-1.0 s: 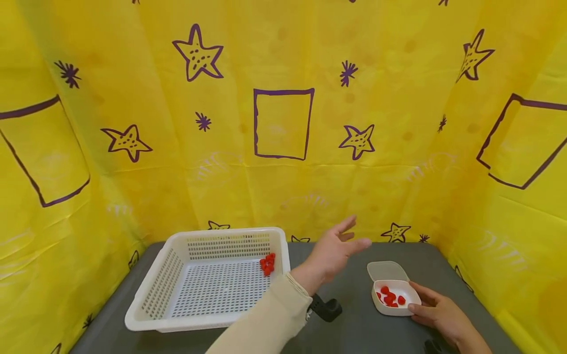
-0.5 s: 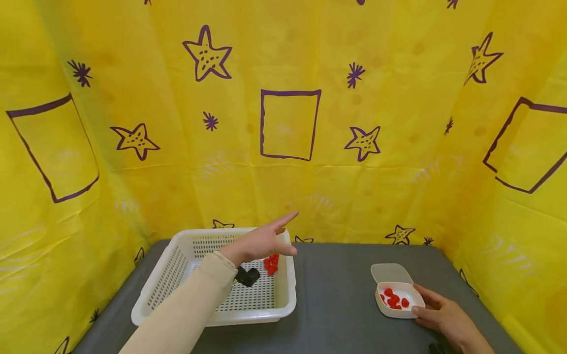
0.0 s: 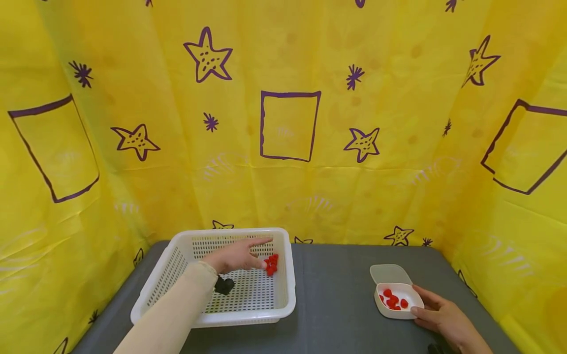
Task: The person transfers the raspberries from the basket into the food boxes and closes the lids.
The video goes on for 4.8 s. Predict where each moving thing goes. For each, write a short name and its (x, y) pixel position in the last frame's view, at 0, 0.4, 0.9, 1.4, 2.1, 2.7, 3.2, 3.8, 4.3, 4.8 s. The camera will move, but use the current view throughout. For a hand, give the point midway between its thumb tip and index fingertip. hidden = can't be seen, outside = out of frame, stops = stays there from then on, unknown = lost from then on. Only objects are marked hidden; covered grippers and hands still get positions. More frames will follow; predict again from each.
red raspberry: (268, 262) (268, 262) (268, 262) (269, 262) (268, 264) (271, 255) (274, 248) (334, 244) (371, 272) (383, 290)
left hand: (266, 255) (262, 264) (266, 263) (268, 268) (266, 272) (268, 258) (272, 251) (333, 247) (370, 274) (382, 292)

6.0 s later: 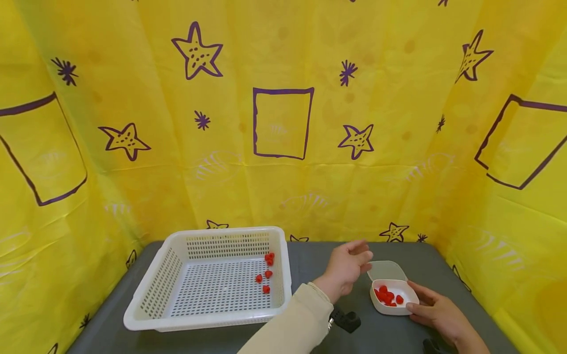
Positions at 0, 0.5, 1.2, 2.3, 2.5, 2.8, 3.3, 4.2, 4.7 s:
red raspberry: (259, 278) (259, 278) (259, 278) hidden hidden hidden (258, 275) (276, 254) (311, 252)
left hand: (369, 249) (313, 216) (257, 256) (268, 277) (267, 280) (261, 279) (254, 280) (274, 257) (309, 254)

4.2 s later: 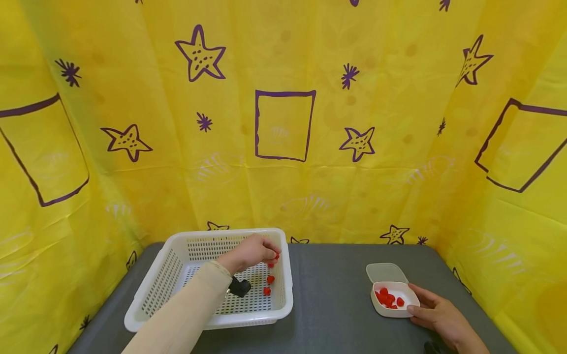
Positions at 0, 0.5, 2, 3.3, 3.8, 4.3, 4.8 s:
red raspberry: (277, 256) (312, 253) (381, 290) hidden hidden hidden hidden
left hand: (275, 259) (311, 256) (380, 296) (329, 229) (269, 249) (263, 288) (267, 295)

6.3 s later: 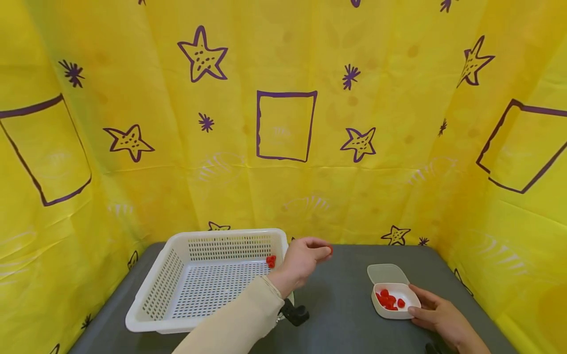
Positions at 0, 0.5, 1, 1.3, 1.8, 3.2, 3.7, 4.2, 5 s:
red raspberry: (331, 250) (364, 274) (376, 286) (378, 286) stops
red raspberry: (271, 278) (271, 278) (271, 278) (271, 278) (271, 278) (271, 278) (271, 278) (271, 279) (272, 260)
left hand: (329, 251) (364, 273) (377, 286) (379, 287) (384, 283) (267, 261) (270, 276) (270, 282) (270, 261)

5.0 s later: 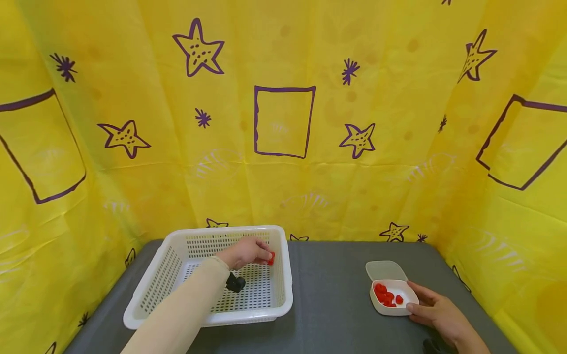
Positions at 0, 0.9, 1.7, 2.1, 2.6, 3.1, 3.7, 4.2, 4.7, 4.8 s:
red raspberry: (270, 258) (315, 231) (372, 277) (379, 281) (405, 297) stops
left hand: (268, 259) (313, 231) (372, 278) (378, 285) (381, 282) (339, 205) (264, 229) (266, 252) (269, 257) (269, 257)

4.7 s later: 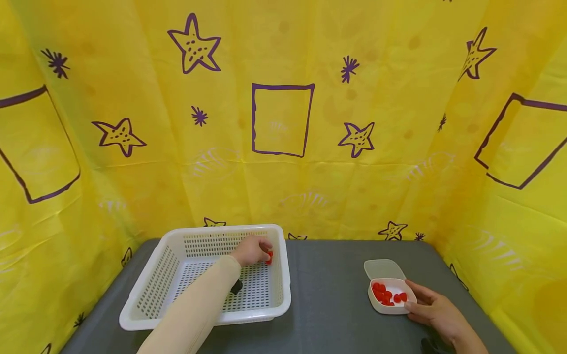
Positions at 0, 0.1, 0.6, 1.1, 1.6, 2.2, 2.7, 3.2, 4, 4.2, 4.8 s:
red raspberry: (268, 254) (268, 254) (269, 255) (269, 250) (288, 224) (355, 241) (382, 278) (385, 289) hidden hidden hidden
left hand: (267, 256) (267, 257) (269, 258) (266, 252) (285, 226) (355, 246) (382, 281) (385, 291) (308, 204) (280, 212) (268, 256)

